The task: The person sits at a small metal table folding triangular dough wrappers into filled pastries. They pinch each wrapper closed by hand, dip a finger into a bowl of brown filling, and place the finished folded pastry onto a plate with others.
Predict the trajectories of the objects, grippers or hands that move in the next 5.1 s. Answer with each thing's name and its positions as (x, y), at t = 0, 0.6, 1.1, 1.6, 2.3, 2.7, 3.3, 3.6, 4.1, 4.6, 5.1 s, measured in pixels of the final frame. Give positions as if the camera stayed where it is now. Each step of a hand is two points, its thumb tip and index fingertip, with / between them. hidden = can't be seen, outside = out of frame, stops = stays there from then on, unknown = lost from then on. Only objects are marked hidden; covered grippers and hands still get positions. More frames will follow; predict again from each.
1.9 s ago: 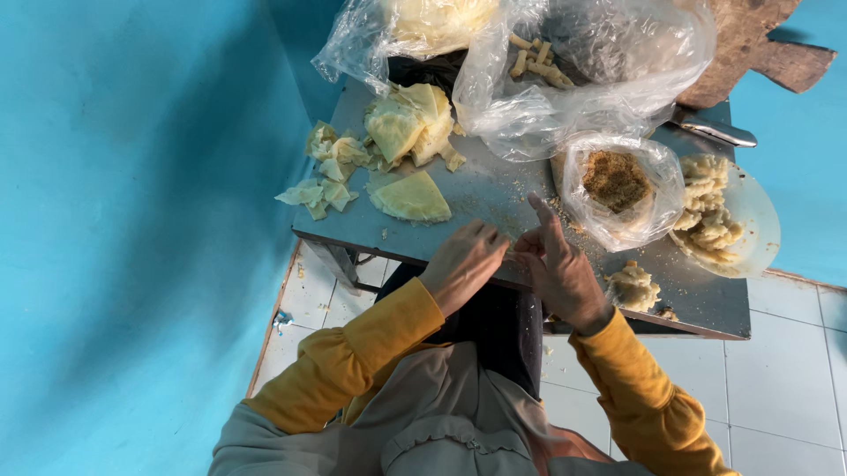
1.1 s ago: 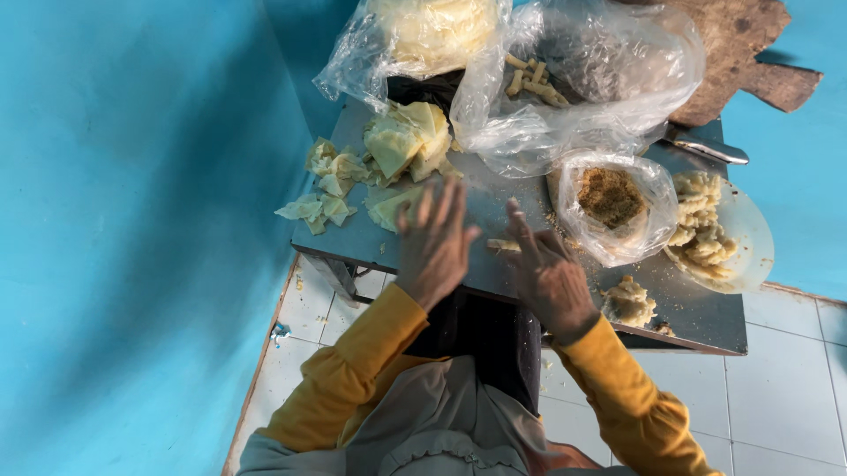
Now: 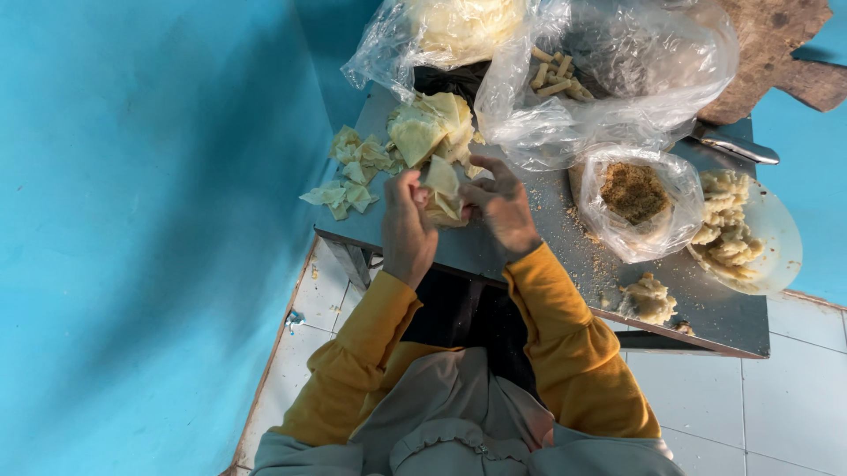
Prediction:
triangular dough wrapper: (443, 188) (500, 262) (523, 268) stops
left hand: (419, 196)/(417, 171) (487, 265)/(486, 237) (497, 293)/(505, 276) (497, 289)/(502, 276) (504, 292)/(508, 278) (502, 293)/(508, 279) (502, 288)/(503, 277) (504, 289)/(501, 280) (506, 289)/(499, 281) (506, 283)/(503, 275) (499, 280)/(503, 272)
right hand: (458, 185)/(472, 147) (524, 275)/(520, 240) (658, 354)/(635, 303) (610, 314)/(573, 290) (546, 293)/(524, 254) (542, 284)/(536, 240) (573, 251)/(555, 238) (625, 190)/(628, 173) (584, 223)/(602, 204) (541, 292)/(540, 269) (545, 297)/(529, 268)

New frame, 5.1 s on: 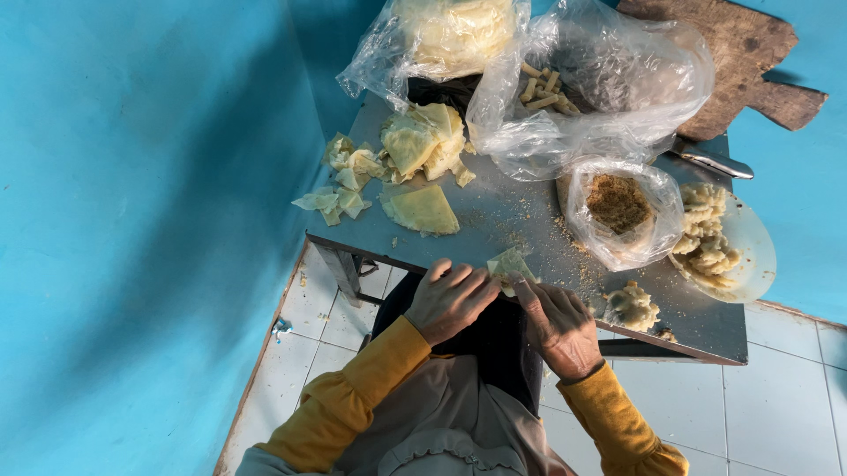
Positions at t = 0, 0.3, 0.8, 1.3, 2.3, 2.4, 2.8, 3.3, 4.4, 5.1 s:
triangular dough wrapper: (511, 270) (511, 271) (508, 271) (507, 273) (508, 256) (506, 251) hidden hidden hidden hidden
triangular dough wrapper: (423, 209) (423, 209) (423, 209) (423, 209) (423, 209) (423, 209) (423, 209) (416, 201) (511, 269) (510, 270)
left hand: (489, 288)/(492, 280) (487, 293)/(498, 277) (498, 278)/(498, 272) (507, 275)/(500, 270) (508, 286)/(498, 255) (506, 266)/(503, 234) (407, 199)/(412, 174) (388, 205)/(394, 182) (488, 303)/(489, 291) (491, 295)/(488, 285)
right hand: (533, 305)/(518, 276) (530, 294)/(534, 267) (514, 283)/(526, 225) (520, 280)/(526, 219) (525, 285)/(522, 237) (526, 272)/(525, 229) (515, 231)/(526, 172) (426, 214)/(429, 161) (640, 354)/(623, 308) (544, 287)/(513, 257)

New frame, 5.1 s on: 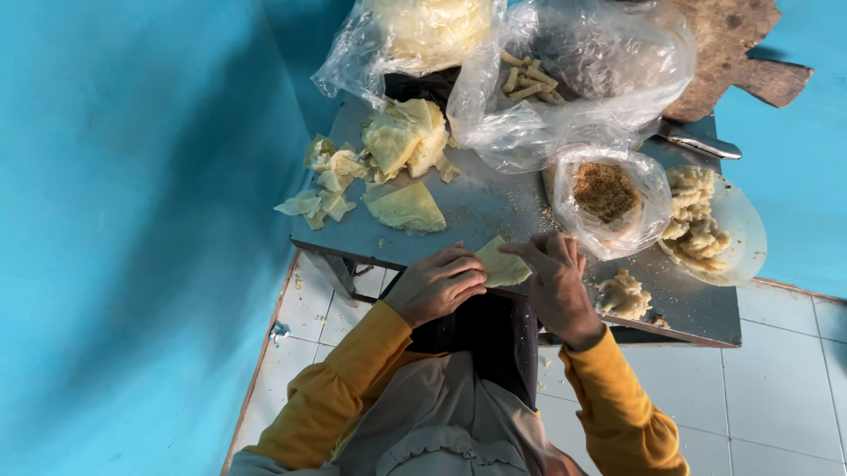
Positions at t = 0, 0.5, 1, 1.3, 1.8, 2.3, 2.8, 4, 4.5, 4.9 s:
left hand: (485, 289)/(481, 279) (488, 290)/(483, 282) (486, 292)/(481, 283) (488, 293)/(484, 283) (488, 290)/(486, 283) (486, 289)/(482, 281) (483, 286)/(478, 279) (484, 278)/(486, 271) (495, 292)/(494, 278) (492, 263)/(489, 260)
right hand: (537, 278)/(505, 250) (626, 309)/(588, 268) (628, 357)/(608, 311) (591, 300)/(550, 270) (543, 263)/(511, 238) (532, 253)/(521, 241) (580, 172)/(586, 159) (529, 286)/(513, 257) (521, 288)/(525, 248) (505, 267)/(512, 215)

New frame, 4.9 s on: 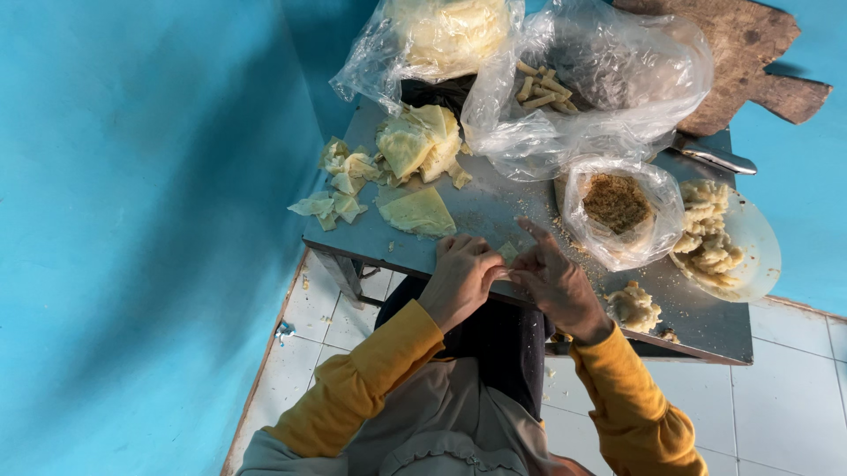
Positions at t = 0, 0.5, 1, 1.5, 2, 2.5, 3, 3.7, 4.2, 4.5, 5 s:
triangular dough wrapper: (508, 260) (509, 256) (505, 257) (506, 253) (505, 244) (572, 111) hidden hidden hidden hidden hidden
triangular dough wrapper: (420, 212) (420, 212) (420, 212) (420, 212) (420, 212) (420, 212) (422, 207) (519, 223) (511, 275) stops
left hand: (500, 271)/(497, 268) (499, 268)/(501, 261) (491, 275)/(491, 264) (492, 284)/(493, 265) (505, 252)/(517, 221) (391, 200)/(394, 168) (394, 200)/(404, 182) (442, 222)/(442, 201) (488, 306)/(490, 281) (483, 301)/(484, 288) (484, 300)/(483, 288)
right hand: (513, 275)/(521, 224) (521, 268)/(521, 221) (513, 278)/(520, 236) (513, 271)/(514, 225) (523, 266)/(519, 224) (587, 148)/(597, 82) (431, 205)/(435, 156) (540, 232)/(528, 231) (621, 308)/(621, 296) (649, 370)/(626, 315) (602, 325)/(565, 293)

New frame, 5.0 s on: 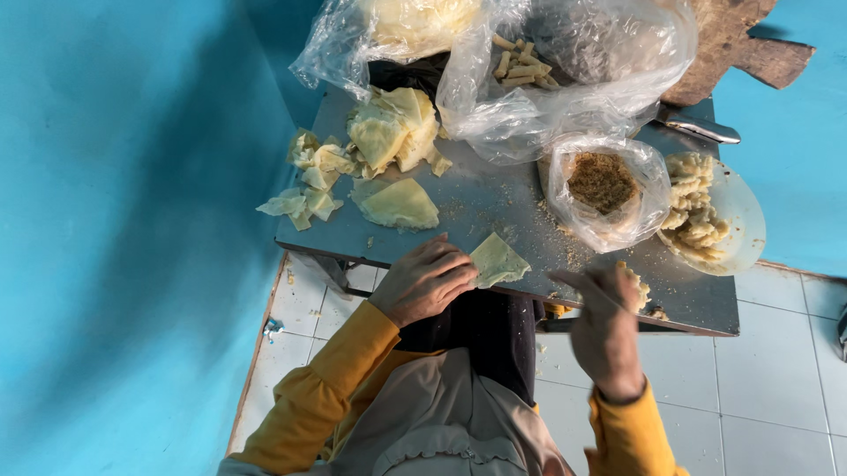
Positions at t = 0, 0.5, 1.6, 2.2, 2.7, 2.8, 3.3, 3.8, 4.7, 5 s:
triangular dough wrapper: (498, 260) (498, 259) (499, 260) (495, 256) (499, 252) (497, 252) (495, 249) (492, 248) (492, 245) (494, 236)
left hand: (473, 287)/(471, 274) (474, 286)/(476, 275) (479, 283)/(471, 274) (479, 273)/(471, 268) (483, 285)/(492, 266) (488, 291)/(493, 267) (481, 267)/(487, 256) (480, 267)/(481, 255) (476, 249)/(483, 237) (474, 257)/(473, 246)
right hand: (592, 303)/(554, 274) (541, 255)/(508, 227) (557, 224)/(568, 195) (528, 278)/(519, 251) (528, 284)/(510, 260) (531, 283)/(511, 260) (500, 265)/(512, 211) (499, 264)/(501, 218) (508, 248)/(517, 197) (508, 252)/(505, 208)

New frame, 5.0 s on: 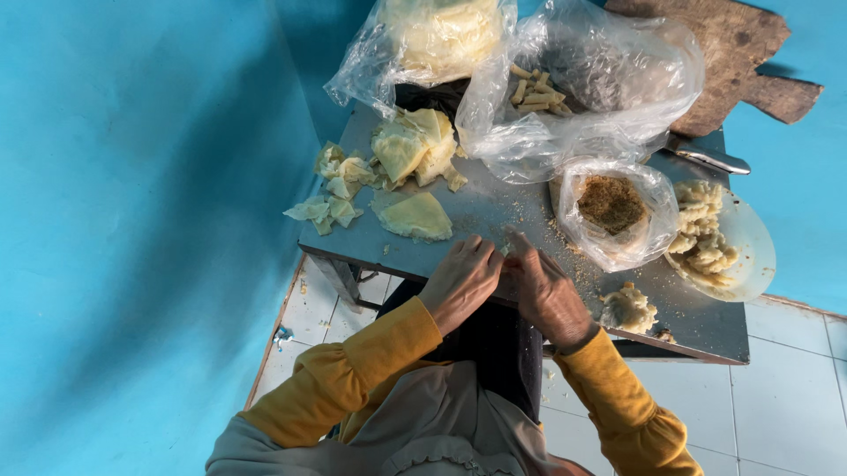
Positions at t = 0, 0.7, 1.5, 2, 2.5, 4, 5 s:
triangular dough wrapper: (417, 216) (417, 216) (416, 208) (508, 229) (528, 249) (503, 272) (503, 272)
triangular dough wrapper: hidden hidden hidden (503, 232) (475, 241) (426, 213) (426, 213)
left hand: (484, 274)/(484, 263) (473, 232)/(456, 197) (386, 201)/(392, 180) (491, 236)/(495, 222) (466, 232)/(466, 236) (483, 303)/(482, 288) (485, 301)/(484, 289)
right hand: (517, 270)/(516, 226) (514, 262)/(516, 215) (431, 211)/(436, 162) (527, 241)/(542, 214) (548, 250)/(567, 226) (654, 356)/(619, 322) (542, 279)/(520, 246)

